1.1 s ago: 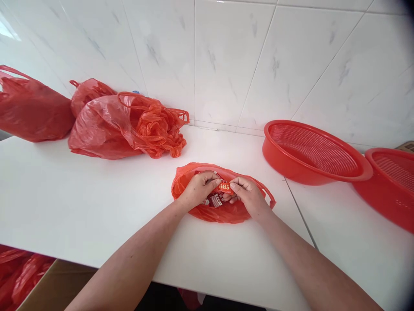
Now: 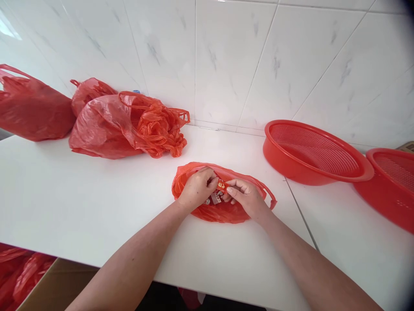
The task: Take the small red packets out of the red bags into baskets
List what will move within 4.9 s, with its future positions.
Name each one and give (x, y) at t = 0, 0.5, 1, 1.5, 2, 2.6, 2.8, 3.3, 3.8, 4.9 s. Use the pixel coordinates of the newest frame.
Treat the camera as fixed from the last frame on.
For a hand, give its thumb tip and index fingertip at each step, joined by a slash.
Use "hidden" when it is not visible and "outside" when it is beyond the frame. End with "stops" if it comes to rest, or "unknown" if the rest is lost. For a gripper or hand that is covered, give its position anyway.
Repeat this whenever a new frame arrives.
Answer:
right hand: (229, 189)/(223, 188) (232, 183)/(231, 186) (228, 188)/(229, 191) (231, 185)/(232, 191) (228, 190)/(231, 194) (227, 192)/(235, 198) (229, 190)/(233, 196) (229, 190)/(231, 194) (229, 191)/(230, 194) (231, 191)/(228, 190)

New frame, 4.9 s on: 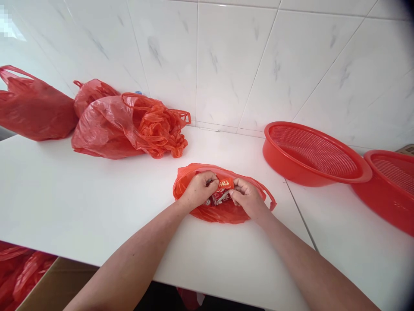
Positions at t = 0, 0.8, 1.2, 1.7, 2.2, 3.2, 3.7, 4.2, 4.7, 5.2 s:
small red and white packet: hidden hidden hidden hidden hidden (217, 177) (223, 182) (221, 185) (224, 186) (226, 184)
left hand: (217, 182)/(215, 188) (221, 185)/(217, 191) (219, 186)/(214, 193) (218, 183)/(213, 190) (221, 186)/(211, 191) (212, 175)/(214, 173) (219, 180)/(219, 173) (219, 180)/(216, 183) (222, 181)/(219, 183) (221, 184)/(219, 183)
right hand: (231, 191)/(228, 191) (231, 188)/(230, 191) (230, 186)/(230, 192) (230, 189)/(231, 192) (231, 186)/(234, 193) (233, 183)/(231, 180) (230, 186)/(232, 192) (229, 188)/(232, 194) (230, 187)/(235, 195) (232, 186)/(234, 194)

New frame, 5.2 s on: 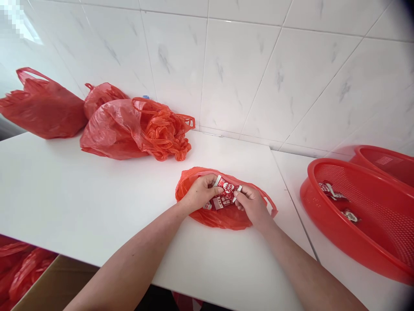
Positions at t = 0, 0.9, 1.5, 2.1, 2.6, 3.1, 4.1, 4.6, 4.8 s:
small red and white packet: (228, 189) (227, 191) (229, 193) (226, 194) (227, 191) (227, 192) (226, 197) stops
left hand: (224, 189)/(222, 188) (223, 189)/(219, 191) (227, 192)/(219, 193) (225, 191)/(221, 195) (230, 197)/(221, 197) (227, 192)/(223, 195) (225, 191)/(219, 199) (225, 188)/(221, 193) (221, 185)/(219, 191)
right hand: (234, 191)/(236, 199) (234, 191)/(233, 195) (235, 192)/(236, 197) (229, 196)/(227, 197) (232, 194)/(234, 200) (227, 198)/(227, 199) stops

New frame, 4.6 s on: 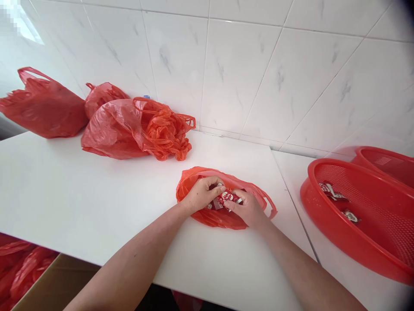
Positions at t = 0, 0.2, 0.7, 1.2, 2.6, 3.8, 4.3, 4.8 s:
small red plastic bag with packets: (224, 201) (224, 201) (224, 201) (218, 199) (245, 224) (232, 176) (223, 187) (221, 198)
left hand: (225, 188)/(222, 193) (221, 185)/(220, 191) (215, 179)/(220, 175) (182, 209)/(192, 202) (105, 84)/(151, 72) (215, 164)/(217, 161) unknown
right hand: (225, 201)/(228, 203) (225, 201)/(227, 201) (244, 185)/(241, 184) (259, 193)/(253, 182) (378, 134)/(366, 146) (264, 153)/(260, 152) (237, 156)/(222, 163) (218, 168)/(216, 170)

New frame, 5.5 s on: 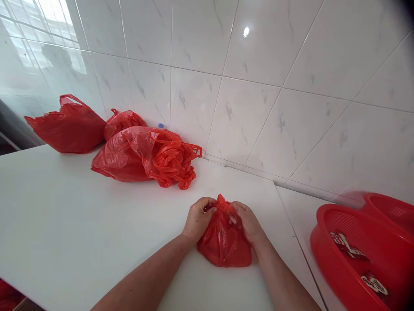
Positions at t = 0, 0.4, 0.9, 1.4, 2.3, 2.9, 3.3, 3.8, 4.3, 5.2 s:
small red plastic bag with packets: (224, 238) (225, 238) (226, 236) (231, 219) (205, 240) (151, 209) stops
large full red plastic bag: (128, 155) (128, 155) (128, 155) (128, 155) (128, 155) (128, 155) (128, 155) (146, 148) (167, 151) (164, 155)
crumpled bunch of red plastic bags: (174, 162) (174, 162) (174, 162) (174, 162) (174, 162) (174, 162) (174, 162) (183, 161) (223, 163) (223, 163)
left hand: (214, 208)/(218, 205) (220, 211)/(218, 214) (218, 214)/(220, 216) (211, 206)/(213, 211) (200, 227)/(199, 228) (154, 203)/(154, 190) (164, 182)/(159, 165) unknown
right hand: (232, 205)/(232, 214) (230, 209)/(228, 203) (240, 202)/(236, 199) (256, 204)/(252, 201) (230, 210)/(229, 208) (231, 215)/(227, 212) (192, 204)/(200, 185) (190, 190)/(191, 180) (214, 193)/(219, 181) (244, 209)/(240, 206)

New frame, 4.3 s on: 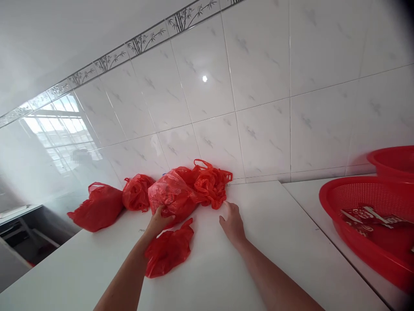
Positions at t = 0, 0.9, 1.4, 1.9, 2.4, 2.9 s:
empty red plastic bag: hidden (253, 204) (265, 250) (251, 243) (245, 225) (260, 230)
left hand: (174, 215)/(166, 206) (237, 236)/(234, 211) (242, 234)/(241, 229) unknown
right hand: (224, 217)/(224, 203) (254, 221)/(250, 219) unknown

